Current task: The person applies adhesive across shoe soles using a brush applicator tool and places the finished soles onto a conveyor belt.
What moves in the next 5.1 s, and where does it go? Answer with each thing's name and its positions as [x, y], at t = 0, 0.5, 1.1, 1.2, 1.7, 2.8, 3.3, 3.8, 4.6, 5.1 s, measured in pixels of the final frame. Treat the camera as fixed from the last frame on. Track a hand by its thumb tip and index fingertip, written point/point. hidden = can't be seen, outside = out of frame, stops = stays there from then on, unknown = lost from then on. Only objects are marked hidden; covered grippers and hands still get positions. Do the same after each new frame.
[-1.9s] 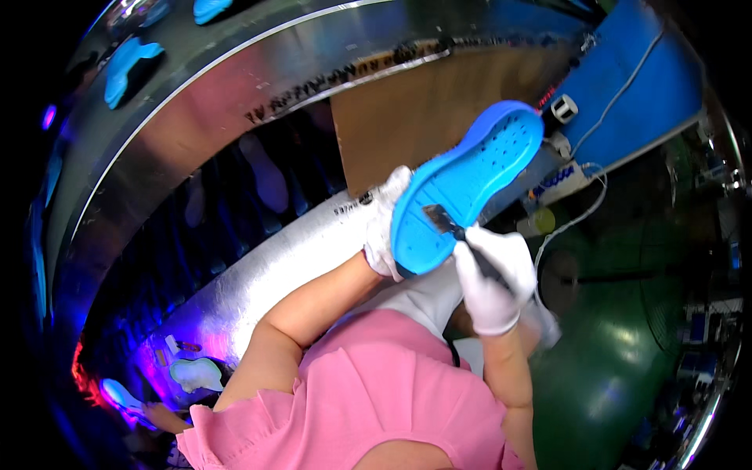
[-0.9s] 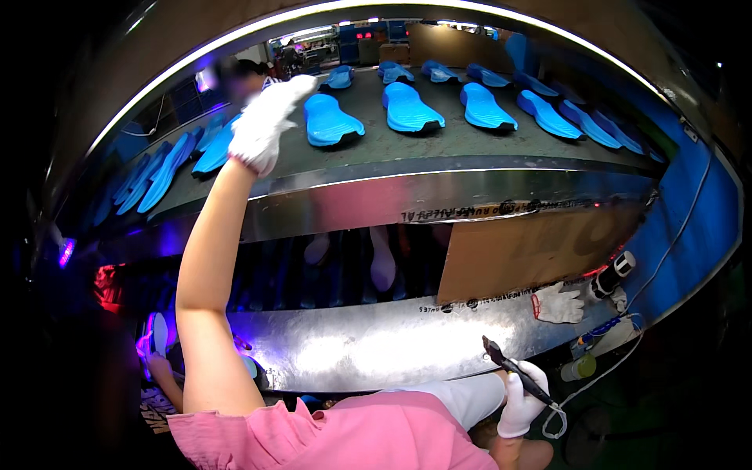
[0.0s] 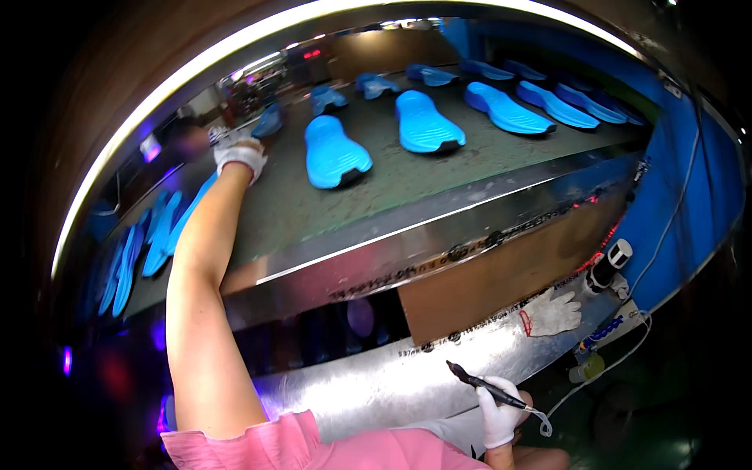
black brush applicator with hose: [486, 387] [470, 384] [480, 383] [489, 384] [477, 386] [475, 387] [483, 395] [482, 401] [484, 403] [491, 410]
blue shoe sole: [263, 125] [257, 136] hidden hidden hidden hidden hidden hidden [153, 216] [158, 222]
blue shoe sole: [335, 153] [335, 153] [335, 153] [335, 153] [262, 212] [228, 203] [276, 182] [178, 229] [222, 207] [206, 209]
left hand: [255, 156]/[244, 148] [268, 165]/[255, 154] [277, 147]/[257, 150] [309, 165]/[271, 150] [281, 163]/[260, 154] [254, 193]/[227, 180] [304, 160]/[284, 157] [191, 217]/[169, 227] [176, 215]/[176, 211] [226, 225]/[207, 219]
right hand: [477, 392]/[485, 381] [462, 379]/[469, 369] [470, 388]/[476, 375] [479, 391]/[485, 379] [470, 393]/[477, 381] [467, 393]/[476, 381] [473, 399]/[481, 388] [475, 406]/[481, 396] [477, 408]/[484, 399] [483, 413]/[492, 403]

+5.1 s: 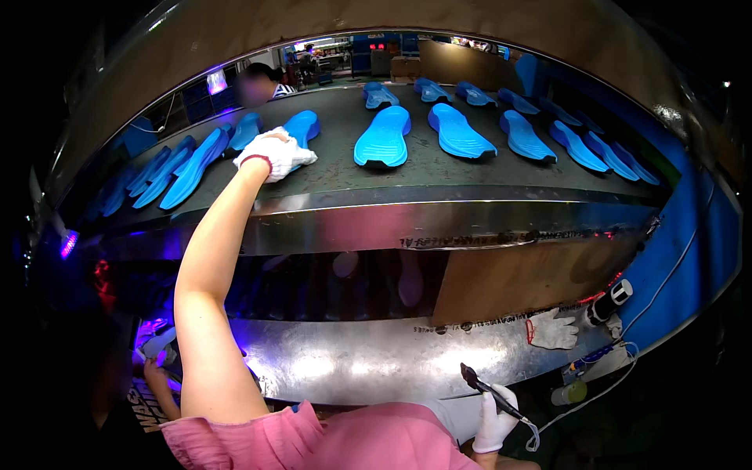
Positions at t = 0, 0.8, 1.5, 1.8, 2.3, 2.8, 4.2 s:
black brush applicator with hose: [492, 392] [488, 388] [542, 400] [556, 400] [503, 365] [486, 377] [478, 406]
blue shoe sole: [244, 132] [247, 133] [391, 162] [505, 345] [487, 352] [499, 352] [507, 376]
left hand: [314, 157]/[291, 147] [236, 155]/[236, 145] [355, 258]/[366, 249] [459, 407]/[472, 396] [465, 342]/[487, 363] [471, 340]/[504, 363] [497, 340]/[506, 350]
right hand: [485, 393]/[495, 387] [478, 391]/[484, 384] [542, 402]/[547, 395] [554, 397]/[556, 392] [495, 362]/[499, 364] [488, 376]/[496, 367] [476, 404]/[477, 388]

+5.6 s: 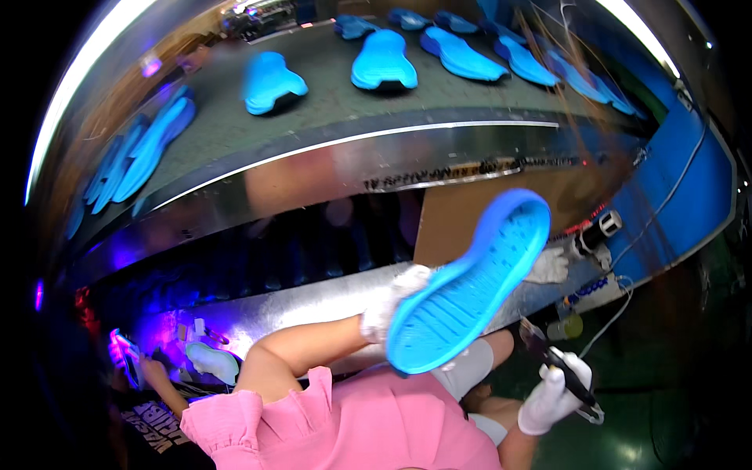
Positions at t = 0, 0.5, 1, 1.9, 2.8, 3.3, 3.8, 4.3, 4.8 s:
black brush applicator with hose: [560, 367] [529, 349] [517, 347] [510, 341] [493, 298] [504, 309] [510, 322] [469, 354] [479, 364]
blue shoe sole: [470, 284] [137, 157] [137, 157] hidden hidden hidden hidden hidden hidden
blue shoe sole: [156, 143] [156, 143] [156, 143] [177, 119] [468, 294] [489, 301] [489, 287] [507, 304] [498, 318]
left hand: [428, 252]/[480, 264] [230, 39]/[223, 24] [259, 86]/[268, 76] [129, 167]/[128, 156] [435, 287]/[449, 294] [449, 290]/[483, 304] [447, 273]/[497, 296] [478, 257]/[507, 285] [494, 282]/[498, 284]
right hand: [549, 367]/[561, 352] [520, 354]/[533, 341] [507, 352]/[519, 341] [503, 344]/[513, 334] [488, 295]/[492, 298] [494, 311]/[502, 305] [481, 327]/[490, 320] [466, 354]/[467, 342] [483, 364]/[479, 348]

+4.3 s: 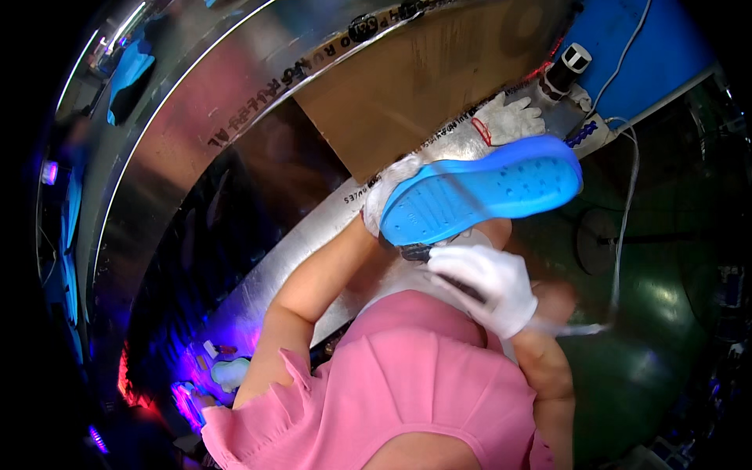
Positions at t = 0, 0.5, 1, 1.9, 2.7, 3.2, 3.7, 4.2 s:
black brush applicator with hose: [449, 276] [466, 285] [492, 279] [489, 263] [474, 270] [500, 251] [508, 199] [466, 248]
blue shoe sole: [479, 192] [475, 212] [464, 192] [68, 248] stops
blue shoe sole: [129, 75] [129, 75] [129, 75] [129, 75] hidden [94, 197] [443, 190] [448, 198]
left hand: [416, 148]/[471, 168] [451, 171]/[460, 169] [428, 159]/[443, 149] [55, 257]/[61, 219] unknown
right hand: [446, 276]/[441, 262] [472, 281]/[458, 266] [500, 273]/[482, 255] [469, 274]/[482, 250] [454, 280]/[465, 260] [490, 257]/[500, 239] [507, 196]/[508, 193] [458, 233]/[465, 224]

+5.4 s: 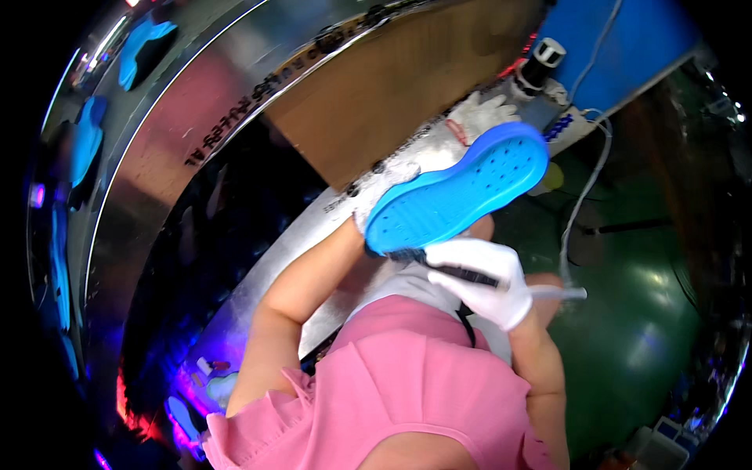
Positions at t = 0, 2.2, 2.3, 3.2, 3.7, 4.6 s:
black brush applicator with hose: [449, 269] [535, 263] [534, 263] [492, 242] [518, 219] [436, 231]
blue shoe sole: [458, 192] [199, 235] [138, 208] hidden hidden hidden
blue shoe sole: [86, 140] [86, 140] [86, 140] [86, 140] [407, 210] [413, 194]
left hand: [402, 154]/[455, 165] [160, 179]/[277, 141] [103, 171]/[200, 102] [56, 267]/[43, 254] [406, 271]/[415, 260] [368, 199]/[417, 192]
right hand: [431, 278]/[427, 263] [534, 281]/[539, 242] [538, 282]/[541, 241] [484, 247]/[487, 225] [518, 216]/[518, 207] [415, 233]/[422, 218]

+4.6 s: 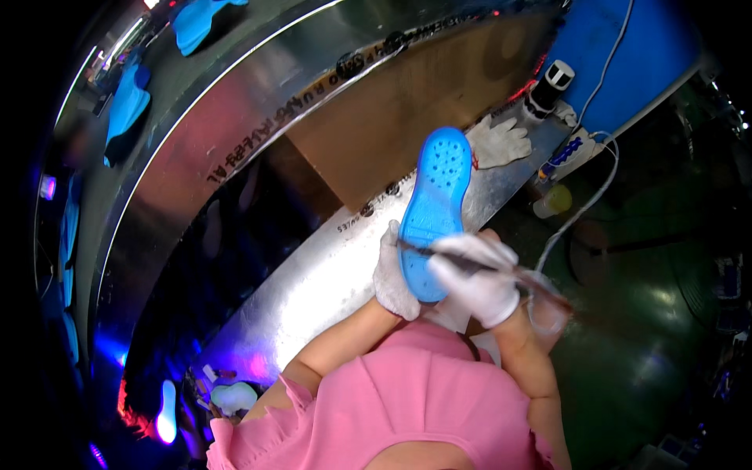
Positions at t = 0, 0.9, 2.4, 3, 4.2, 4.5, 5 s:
black brush applicator with hose: [456, 258] [458, 270] [489, 302] [500, 306] [503, 247] [539, 244] [452, 227]
blue shoe sole: [435, 214] [452, 205] [421, 219] [260, 222] hidden hidden hidden
blue shoe sole: [127, 108] [127, 108] [127, 108] [127, 108] [61, 193] [419, 200] [424, 213]
left hand: [390, 220]/[439, 216] [381, 175]/[453, 186] [387, 174]/[409, 157] [209, 217]/[284, 189] [122, 284]/[92, 275] [419, 294]/[430, 284] [391, 218]/[434, 228]
right hand: [436, 260]/[443, 245] [441, 277]/[444, 265] [482, 293]/[479, 280] [473, 317]/[491, 296] [490, 248]/[491, 236] [535, 241]/[535, 235] [437, 228]/[445, 225]

